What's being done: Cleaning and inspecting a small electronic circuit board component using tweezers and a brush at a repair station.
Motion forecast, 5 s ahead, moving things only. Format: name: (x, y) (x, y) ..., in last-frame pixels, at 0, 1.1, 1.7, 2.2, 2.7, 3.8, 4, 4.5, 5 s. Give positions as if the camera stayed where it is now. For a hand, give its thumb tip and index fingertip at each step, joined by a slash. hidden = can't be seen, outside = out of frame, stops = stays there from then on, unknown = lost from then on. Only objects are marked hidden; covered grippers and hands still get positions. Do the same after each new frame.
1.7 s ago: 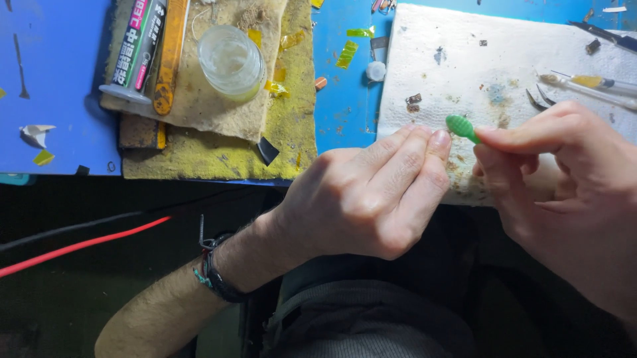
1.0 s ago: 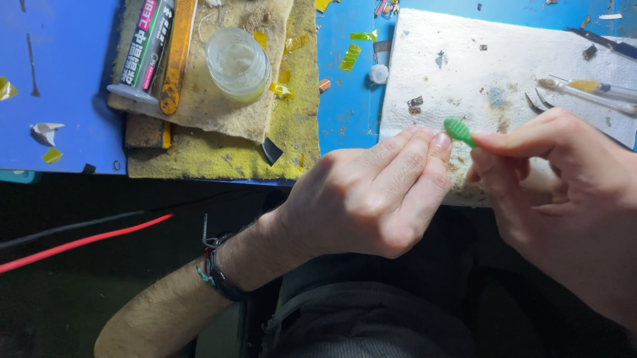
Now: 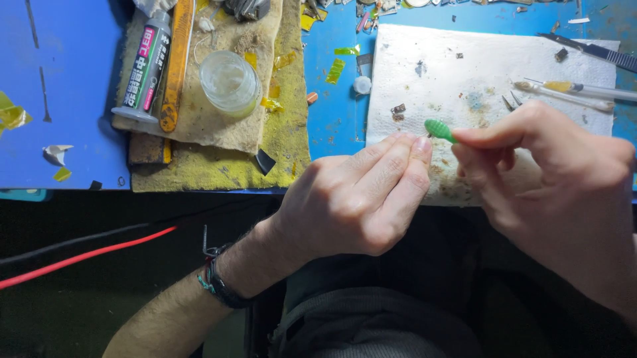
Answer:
short green toothbrush: (442, 130) (445, 126) (456, 144) (441, 140) (445, 141) (441, 134) (439, 134) stops
right hand: (453, 142)/(465, 145) (458, 137)/(466, 139) (471, 151)/(479, 149) (461, 154)/(469, 151) (463, 156)/(467, 148) (465, 140)/(469, 144) (461, 142)/(466, 145) (463, 141)/(468, 142) (465, 138)/(469, 142)

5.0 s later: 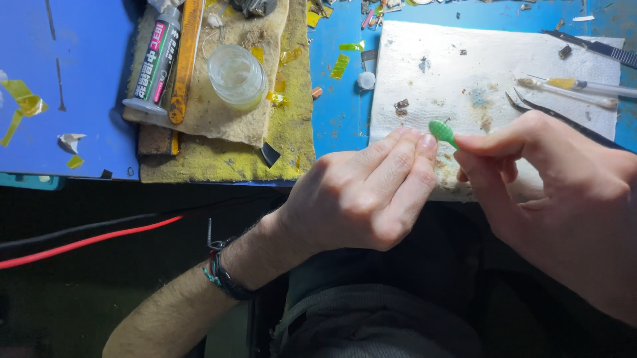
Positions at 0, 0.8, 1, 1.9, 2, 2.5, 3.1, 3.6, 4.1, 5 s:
short green toothbrush: (444, 133) (448, 132) (490, 110) (456, 121) (449, 129) (450, 124) (483, 100) (453, 119) (447, 129) (457, 117)
right hand: (470, 133)/(474, 136) (471, 145)/(474, 147) (498, 129)/(512, 118) (477, 128)/(480, 131) (474, 134)/(476, 142) (477, 130)/(483, 133) (498, 116)/(511, 113) (464, 136)/(475, 138) (467, 133)/(478, 132) (470, 135)/(482, 138)

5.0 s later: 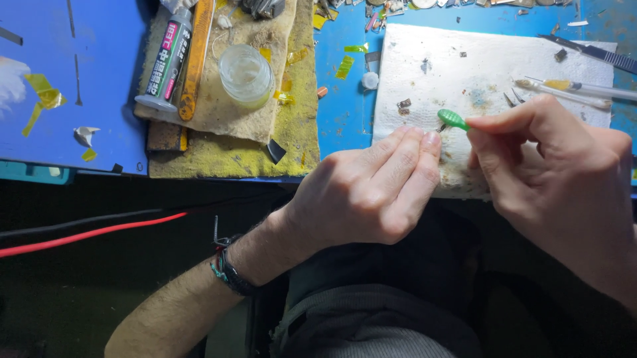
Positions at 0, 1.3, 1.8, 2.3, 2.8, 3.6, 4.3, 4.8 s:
short green toothbrush: (455, 119) (461, 170) (515, 112) (519, 120) (502, 149) (472, 134) (473, 120) (497, 94)
small black circuit board: (442, 128) (437, 130) (423, 132) (405, 147) (415, 150) (416, 155) (419, 153) (422, 128)
left hand: (422, 158)/(432, 143) (419, 152)/(428, 140) (412, 147)/(423, 143) (415, 163)/(378, 149) (410, 151)/(376, 159) (397, 140)/(393, 158) (395, 142)/(404, 143) (408, 128)/(403, 120)
right hand: (467, 137)/(479, 140) (484, 173)/(488, 169) (533, 126)/(538, 119) (541, 136)/(537, 125) (525, 154)/(521, 136) (480, 100)/(470, 116) (488, 82)/(480, 98) (532, 66)/(518, 71)

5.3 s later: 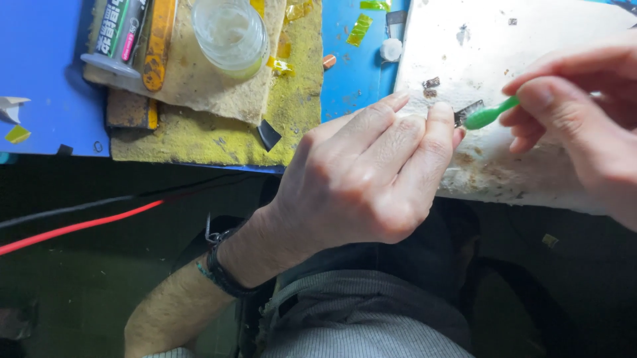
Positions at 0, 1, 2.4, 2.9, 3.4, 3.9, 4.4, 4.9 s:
short green toothbrush: (489, 115) (476, 117) (531, 87) stops
small black circuit board: (468, 112) (461, 110) (448, 125) (455, 133) (455, 129) (477, 131) (446, 126) (475, 84)
left hand: (457, 117)/(444, 108) (455, 133)/(437, 113) (462, 149)/(439, 144) (455, 149)/(438, 146) (441, 142)/(437, 140) (444, 163)/(443, 141) (437, 144)/(432, 131) (440, 127)/(444, 116)
right hand: (528, 85)/(521, 83) (512, 79)/(511, 80) (513, 122)/(522, 85) (480, 135)/(487, 119) (480, 131)/(488, 118) (502, 132)/(512, 118) (502, 72)/(516, 35) (500, 82)/(502, 51)

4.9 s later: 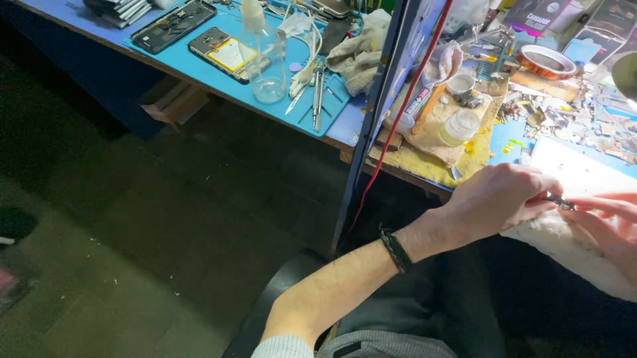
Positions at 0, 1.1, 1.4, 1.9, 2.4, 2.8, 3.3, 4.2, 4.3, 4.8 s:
small black circuit board: (559, 202) (572, 199) (570, 201) (568, 204) (561, 199) (561, 193) (561, 187) (560, 204) stops
black curved tweezers: outside outside outside outside (611, 245) (596, 260) (602, 281) (597, 250) (588, 247) (596, 221)
left hand: (549, 206)/(552, 201) (563, 202)/(570, 191) (562, 204)/(569, 192) (559, 208)/(564, 197) (554, 203)/(554, 194) (560, 192)/(549, 190) (553, 182)/(541, 193) (554, 215)/(543, 199) (561, 213)/(548, 200) (564, 215)/(545, 205)
right hand: (568, 213)/(568, 199) outside outside outside (600, 232)/(607, 220) (591, 244)/(592, 229) (598, 262)/(606, 263) (598, 252)/(595, 226) (599, 256)/(598, 234) (600, 234)/(593, 207)

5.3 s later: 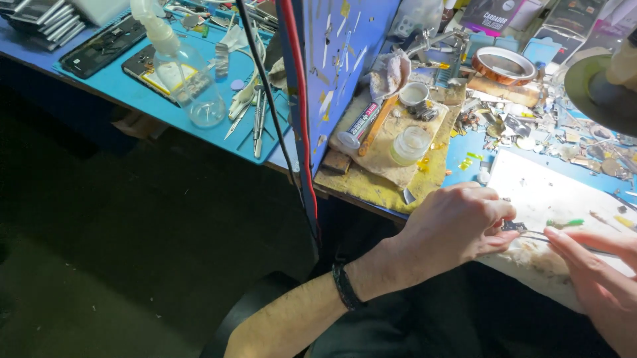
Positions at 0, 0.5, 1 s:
small black circuit board: (514, 227) (508, 220) (523, 213)
black curved tweezers: (562, 244) (550, 235) (566, 248)
left hand: (516, 238)/(500, 227) (505, 228)/(500, 214) (522, 215)/(515, 209)
right hand: (558, 262)/(552, 225) (546, 229)/(535, 226) (569, 247)/(568, 234)

